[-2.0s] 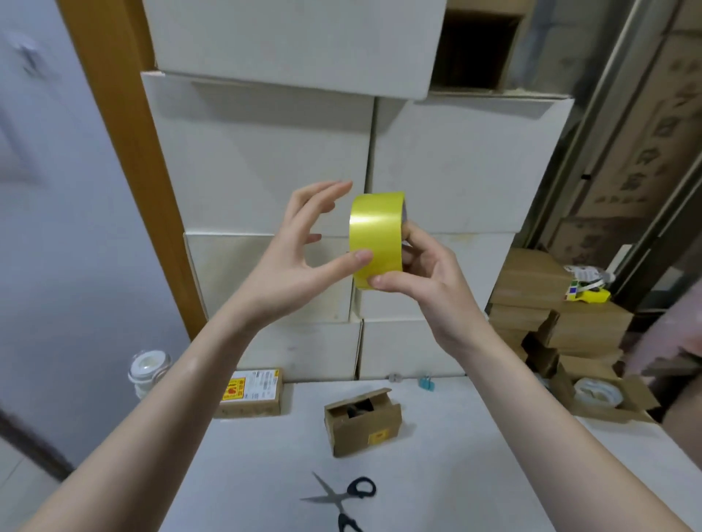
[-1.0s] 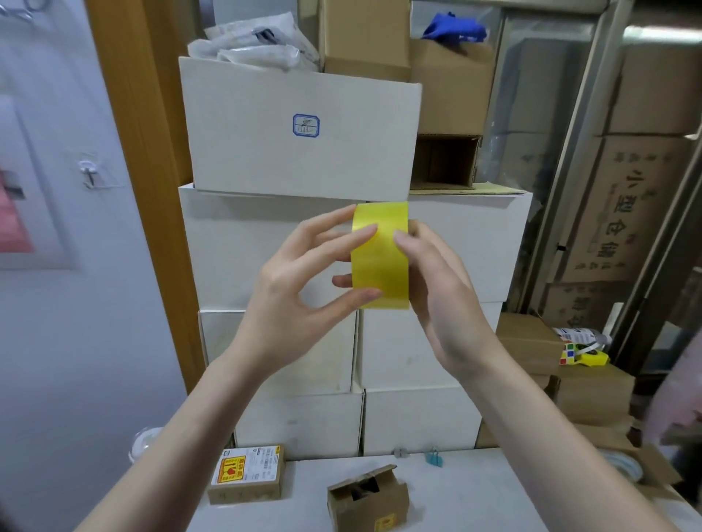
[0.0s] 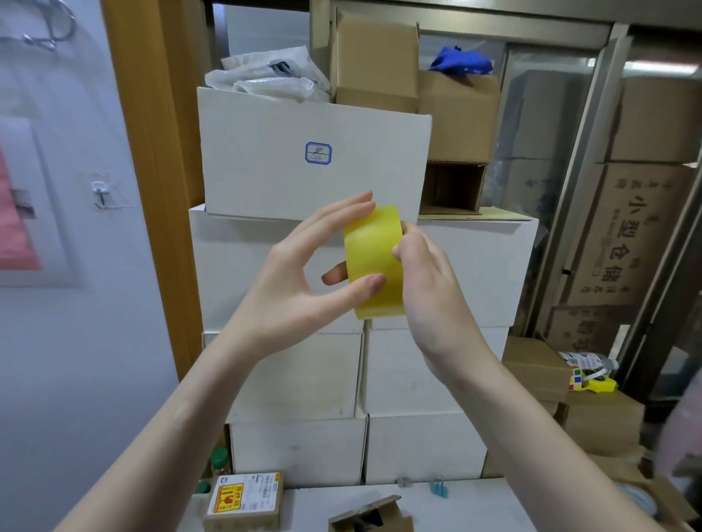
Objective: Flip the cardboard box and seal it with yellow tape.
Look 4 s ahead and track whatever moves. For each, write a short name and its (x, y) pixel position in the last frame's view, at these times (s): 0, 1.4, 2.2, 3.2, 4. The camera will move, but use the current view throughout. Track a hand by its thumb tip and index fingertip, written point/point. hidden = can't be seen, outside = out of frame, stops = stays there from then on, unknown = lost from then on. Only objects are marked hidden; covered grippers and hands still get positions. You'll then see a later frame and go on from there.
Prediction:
yellow tape roll: (375, 261) (366, 247) (373, 252) (374, 276) (371, 298)
left hand: (380, 272)/(374, 205) (369, 253)/(365, 187) (377, 227)/(376, 218) (364, 233)/(377, 205) (346, 248)/(353, 256)
right hand: (388, 242)/(350, 244) (384, 234)/(350, 234) (361, 276)/(351, 250) (362, 282)/(347, 254) (353, 308)/(367, 315)

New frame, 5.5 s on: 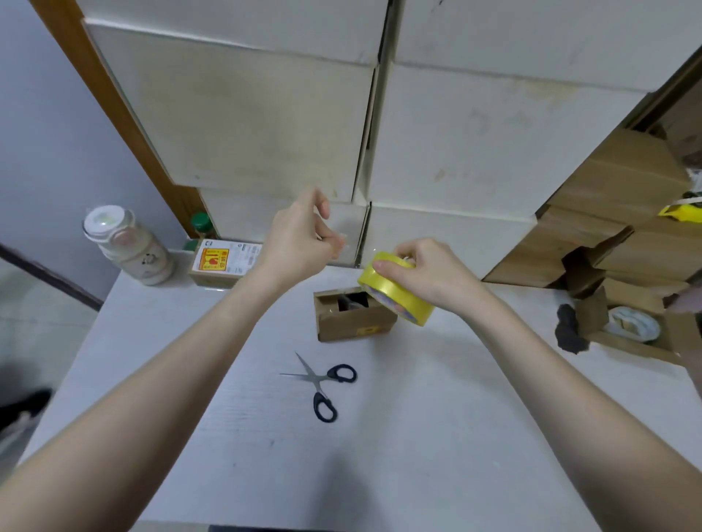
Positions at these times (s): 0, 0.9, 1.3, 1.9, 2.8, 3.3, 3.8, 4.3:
yellow tape roll: (396, 289) (380, 302) (365, 294) (349, 294) (334, 300) stops
left hand: (333, 237)/(323, 219) (327, 316)/(335, 260) (327, 316)/(325, 266) (317, 313)/(306, 274) (307, 307)/(288, 306) (306, 311)/(292, 306) (330, 331)/(324, 309) (353, 330)/(309, 295)
right hand: (375, 259)/(394, 276) (359, 280)/(376, 291) (347, 271)/(363, 290) (333, 275)/(349, 290) (315, 284)/(323, 279) (312, 285)/(316, 276) (312, 284)/(317, 280) (312, 274)/(303, 247)

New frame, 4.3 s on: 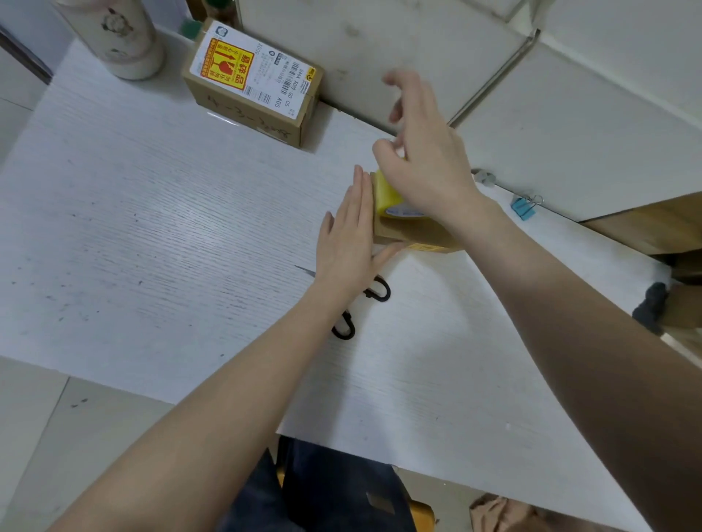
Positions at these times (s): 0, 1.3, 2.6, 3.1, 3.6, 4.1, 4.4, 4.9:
yellow tape roll: (399, 194) (485, 223) (533, 255) (523, 254) (510, 251) (510, 248) (510, 249) (518, 256)
small cardboard box with labels: (412, 224) (425, 227) (429, 230) (425, 228) (431, 229) (425, 227) stops
left hand: (409, 241)/(363, 173) (393, 242)/(386, 175) (418, 263)/(419, 178) (406, 256)/(420, 182) (441, 283)/(444, 197) (471, 303)/(480, 223) (469, 303)/(483, 226) (480, 268)/(473, 232)
right hand: (388, 140)/(385, 86) (467, 212)/(497, 188) (508, 246)/(551, 228) (489, 249)/(534, 229) (478, 247)/(520, 233) (476, 245)/(520, 229) (479, 243)/(522, 229) (525, 241)/(542, 226)

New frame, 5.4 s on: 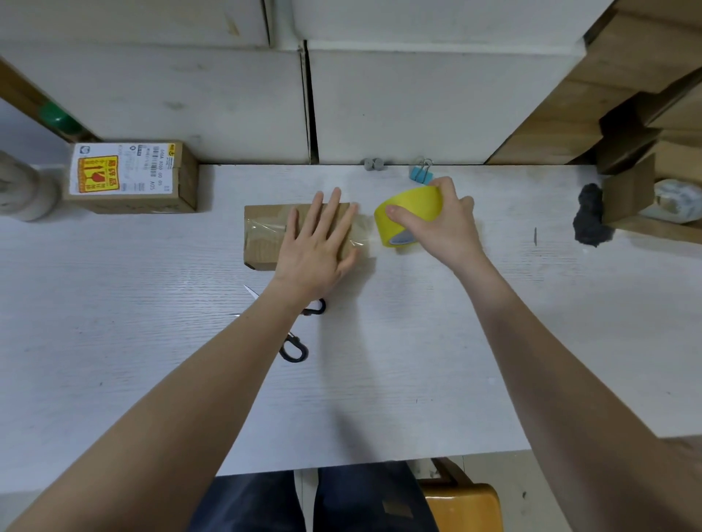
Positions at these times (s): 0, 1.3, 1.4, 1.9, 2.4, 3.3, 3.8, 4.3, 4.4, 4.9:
yellow tape roll: (409, 216) (375, 235) stops
small cardboard box with labels: (298, 236) (254, 237) (253, 238) (251, 239) (252, 239) stops
black-handled scissors: (288, 327) (277, 332) (277, 331) (304, 328) (355, 315) (335, 273) (335, 276) (346, 298) (347, 316) (344, 311)
left hand: (357, 247)/(350, 204) (252, 292)/(265, 236) (249, 295)/(262, 239) (233, 290)/(253, 241) (266, 268)/(278, 219) (316, 280)/(305, 214) (320, 280)/(305, 214) (313, 285)/(306, 214) (314, 285)/(306, 214) (282, 278)/(302, 211)
right hand: (386, 208)/(420, 186) (296, 332)/(295, 304) (308, 328)/(300, 301) (328, 331)/(332, 312) (361, 332)/(364, 328) (325, 260)/(321, 305) (320, 270)/(327, 305) (325, 287)/(338, 330) (323, 308)/(338, 344) (348, 333)/(364, 308)

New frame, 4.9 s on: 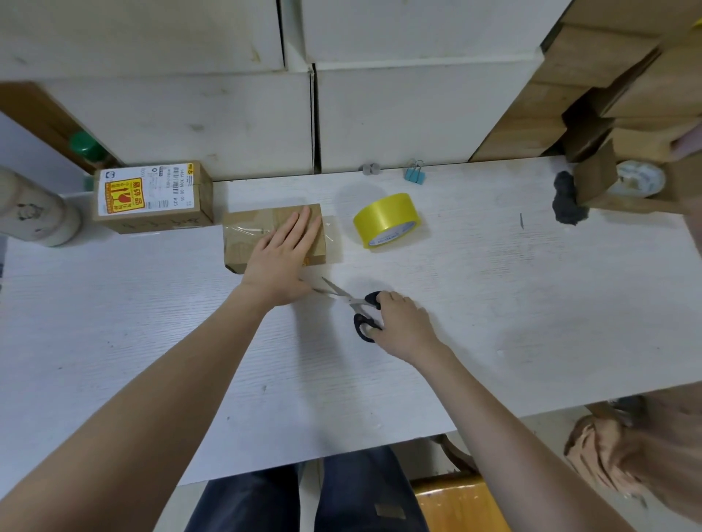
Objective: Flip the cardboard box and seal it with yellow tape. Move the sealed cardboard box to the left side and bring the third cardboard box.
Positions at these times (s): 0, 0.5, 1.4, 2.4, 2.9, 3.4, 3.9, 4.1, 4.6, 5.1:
small cardboard box with labels: (274, 238) (265, 246) (280, 251) (271, 249) (262, 234) (158, 156) (133, 178) (148, 174) stops
black-handled scissors: (358, 304) (339, 319) stops
left hand: (300, 275)/(315, 212) (268, 238)/(279, 209) (247, 213)/(240, 196) (234, 209)/(234, 191) (203, 200)/(206, 219) (104, 154)/(79, 131) (83, 208)/(65, 170) (89, 212)/(79, 169) (105, 183)/(70, 123) (251, 89)/outside
right hand: (366, 321)/(377, 298) (348, 280)/(340, 271) (286, 215)/(313, 190) (276, 213)/(281, 180) (280, 192)/(299, 196) (178, 161)/(175, 110) (170, 194)/(154, 153) (184, 194)/(172, 151) (173, 181)/(166, 122) (346, 107)/(365, 0)

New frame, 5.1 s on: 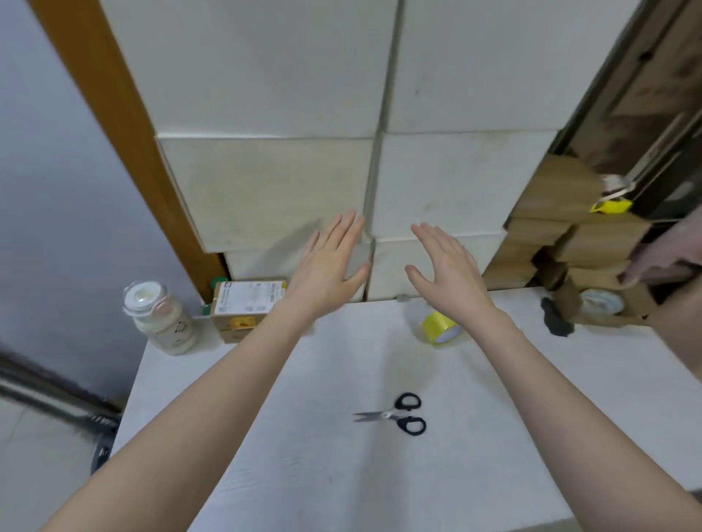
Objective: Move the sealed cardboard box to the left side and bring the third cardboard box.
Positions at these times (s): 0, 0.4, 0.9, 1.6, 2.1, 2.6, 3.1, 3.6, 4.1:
open cardboard box holding a white roll: (601, 301) (601, 301) (601, 301) (601, 301) (573, 307) (560, 318) (554, 310) (466, 320) (389, 319)
left hand: (367, 258)/(357, 211) (498, 239)/(485, 194) (561, 238)/(549, 195) (636, 251)/(615, 225) (597, 283)/(561, 271) (583, 287)/(563, 291) (595, 262)/(554, 260) (499, 282)/(482, 291) (398, 294)/(373, 275)
right hand: (409, 263)/(415, 222) (547, 244)/(542, 201) (616, 236)/(610, 194) (683, 241)/(675, 211) (648, 287)/(648, 265) (635, 299)/(624, 302) (631, 260)/(616, 264) (528, 263)/(540, 277) (444, 275)/(449, 290)

